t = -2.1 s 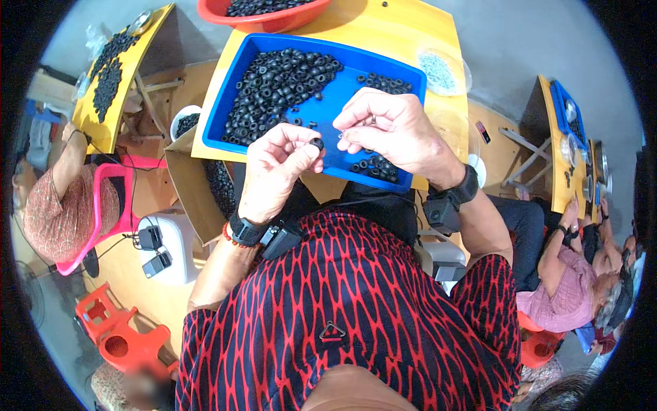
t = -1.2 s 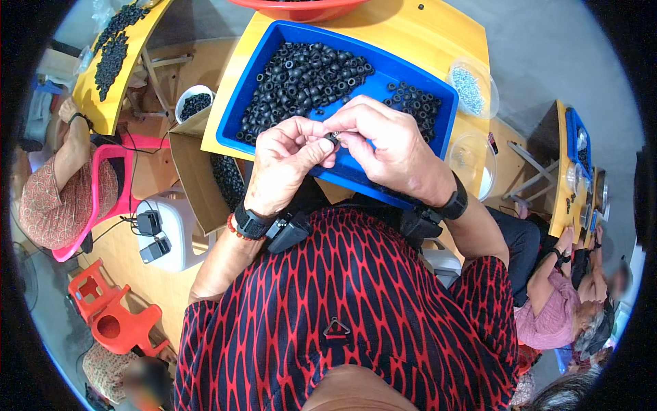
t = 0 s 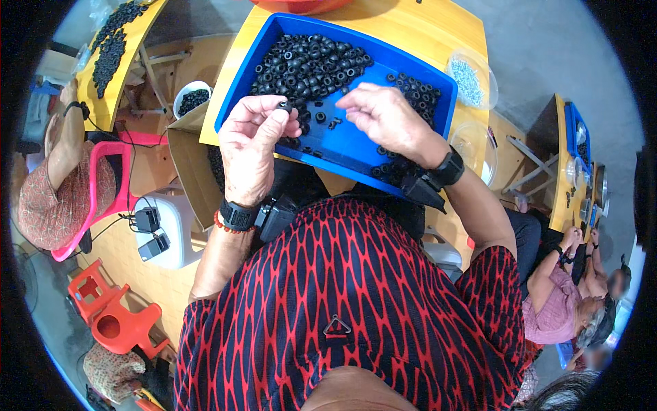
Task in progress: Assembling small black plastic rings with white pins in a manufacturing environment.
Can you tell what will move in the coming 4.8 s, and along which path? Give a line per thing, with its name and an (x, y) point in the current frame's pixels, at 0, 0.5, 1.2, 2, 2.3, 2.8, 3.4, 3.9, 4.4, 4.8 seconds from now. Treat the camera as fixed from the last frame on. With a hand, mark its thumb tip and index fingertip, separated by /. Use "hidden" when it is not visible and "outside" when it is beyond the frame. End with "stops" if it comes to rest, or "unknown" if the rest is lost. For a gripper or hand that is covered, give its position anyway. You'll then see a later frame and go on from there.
black plastic ring cap: (283, 107) (285, 112) (333, 116) (339, 118) (340, 120) (342, 122) (347, 130) (348, 126) stops
small black plastic insert: hidden (340, 116) (351, 108) (346, 112) (345, 115) hidden hidden hidden (355, 115) (354, 114)
left hand: (283, 113)/(283, 103) (281, 115)/(282, 107) (328, 122)/(331, 110) (334, 122)/(336, 115) (334, 121)/(336, 114) (337, 125)/(340, 116) (338, 122)/(344, 121) (339, 121)/(341, 124) (342, 119)/(345, 119) (341, 122)/(345, 126)
right hand: (351, 113)/(342, 104) (347, 119)/(343, 109) (356, 110)/(345, 98) (352, 115)/(345, 105) (353, 117)/(341, 106) (354, 122)/(342, 111) (357, 127)/(344, 116) (347, 146)/(358, 125) (357, 137)/(373, 126) (356, 133)/(372, 127)

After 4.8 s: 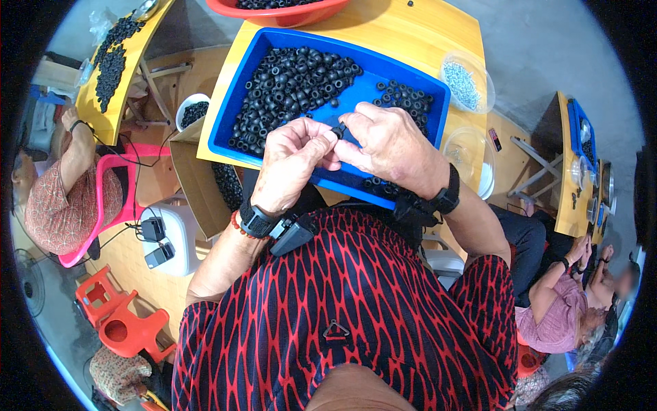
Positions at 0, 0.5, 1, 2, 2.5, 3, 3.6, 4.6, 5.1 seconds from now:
black plastic ring cap: (336, 134) (334, 133) (337, 135) (327, 130) (318, 125) (308, 125) (321, 127) stops
small black plastic insert: (342, 126) hidden hidden hidden (336, 109) (334, 115) (339, 120) (328, 123) (327, 124)
left hand: (329, 135)/(334, 138) (328, 133)/(329, 142) (330, 135)/(330, 144) (323, 131)/(324, 134) (309, 127)/(315, 124) (299, 128)/(304, 119) (310, 127)/(321, 122) (313, 126)/(320, 120) (317, 129)/(320, 120)
right hand: (343, 146)/(360, 139) (337, 149)/(350, 141) (338, 151)/(349, 143) (333, 147)/(321, 122) (336, 121)/(322, 106) (339, 118)/(324, 108) (347, 122)/(339, 112) (337, 125)/(330, 116) (338, 123)/(330, 117)

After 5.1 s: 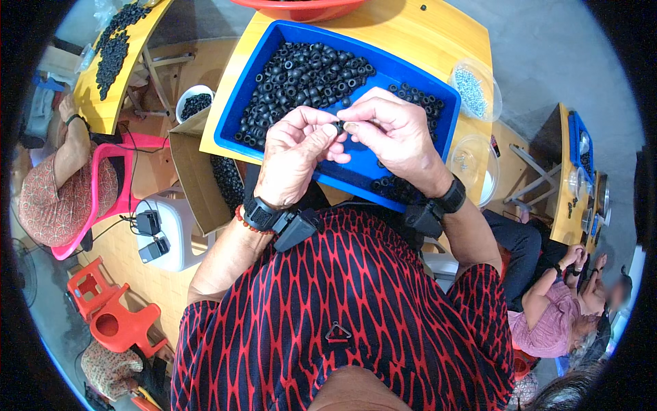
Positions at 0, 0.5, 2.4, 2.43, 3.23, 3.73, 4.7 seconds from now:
black plastic ring cap: (338, 127) (339, 132) (349, 130) (349, 130) (271, 106) hidden hidden
left hand: (331, 127)/(334, 119) (332, 128)/(338, 122) (343, 131)/(345, 134) (344, 132)/(346, 135) (263, 116)/(271, 112) (189, 170)/(194, 173) (329, 165)/(332, 150)
right hand: (353, 123)/(345, 116) (350, 130)/(342, 125) (350, 145)/(365, 132) (350, 145)/(365, 132) (358, 124)/(359, 109) (328, 132)/(327, 119) (345, 159)/(337, 169)

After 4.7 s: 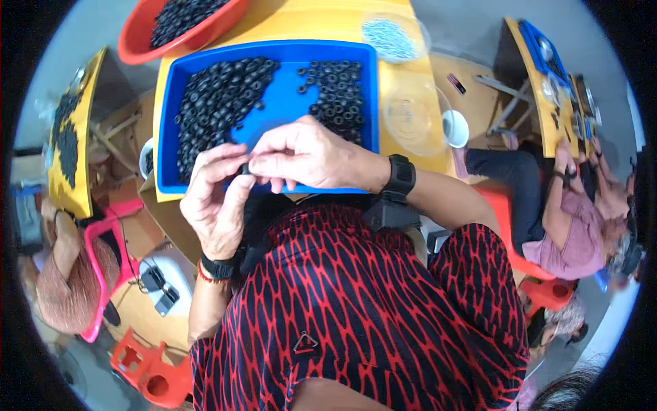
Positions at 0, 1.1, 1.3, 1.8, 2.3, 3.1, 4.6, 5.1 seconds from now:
black plastic ring cap: (246, 167) (263, 143) (264, 143) (264, 143) (263, 144) (263, 144) (262, 152) (256, 153)
tiny silvery pin: hidden hidden hidden hidden hidden hidden (296, 125) (256, 149)
left hand: (249, 176)/(244, 161) (266, 146)/(263, 139) (267, 147)/(264, 139) (265, 146)/(262, 140) (263, 146)/(261, 141) (264, 147)/(262, 140) (264, 159)/(259, 140) (259, 162)/(252, 149)
right hand: (257, 164)/(260, 175) (447, 94)/(448, 77) (439, 110)/(437, 94) (441, 109)/(436, 98) (447, 103)/(442, 91) (439, 106)/(438, 87) (309, 121)/(301, 112) (265, 147)/(257, 142)

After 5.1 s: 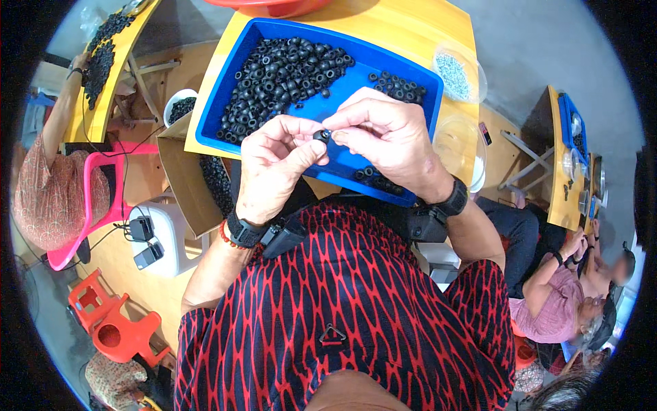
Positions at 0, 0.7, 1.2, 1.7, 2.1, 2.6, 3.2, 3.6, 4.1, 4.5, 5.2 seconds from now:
black plastic ring cap: (321, 136) (315, 137) (201, 119) (229, 122) (294, 123) (309, 124) (309, 124) (310, 128) stops
small black plastic insert: hidden hidden (312, 130) (311, 124) (315, 119) (320, 114) (314, 118) (313, 124) hidden hidden (316, 119)
left hand: (322, 146)/(318, 131) (313, 141)/(313, 127) (199, 126)/(197, 116) (227, 130)/(225, 117) (291, 131)/(291, 117) (305, 130)/(307, 117) (305, 131)/(306, 118) (308, 131)/(307, 122) (309, 128)/(309, 119) (305, 124)/(314, 117) (305, 121)/(311, 120)
right hand: (338, 134)/(333, 127) (335, 138)/(323, 130) (325, 113)/(318, 106) (318, 127)/(314, 121) (318, 127)/(312, 114) (329, 115)/(319, 105) (328, 118)/(317, 110) (328, 121)/(316, 117) (324, 125)/(317, 121) (325, 120)/(318, 118) (322, 145)/(319, 113)

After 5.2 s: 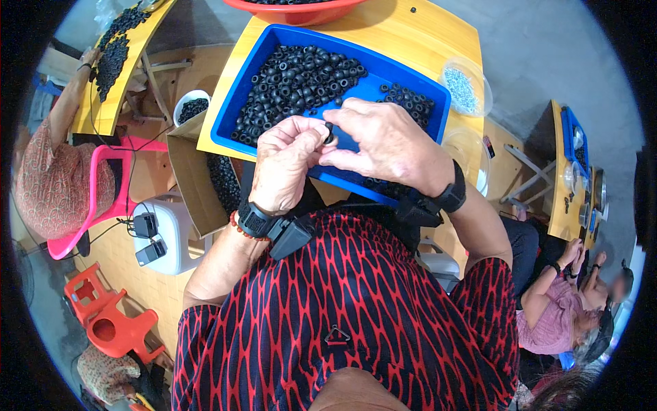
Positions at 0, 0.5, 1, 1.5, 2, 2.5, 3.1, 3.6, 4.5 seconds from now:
black plastic ring cap: (327, 137) (335, 129) (331, 135) (334, 142) (175, 167) hidden hidden hidden hidden
black plastic ring cap: hidden hidden hidden hidden hidden (327, 135) (340, 132) (335, 131) (346, 127)
left hand: (318, 128)/(324, 127) (323, 132)/(330, 137) (325, 137)/(328, 137) (329, 141)/(333, 144) (171, 171)/(177, 168) (184, 174)/(186, 172) (325, 149)/(325, 117) (329, 132)/(334, 119) (340, 121)/(345, 116)
right hand: (333, 152)/(332, 121) (340, 144)/(354, 131) (333, 152)/(335, 126) (337, 159)/(344, 145) (321, 137)/(312, 126) (331, 139)/(319, 126) (353, 131)/(344, 113) (372, 148)/(362, 133) (458, 162)/(456, 156)

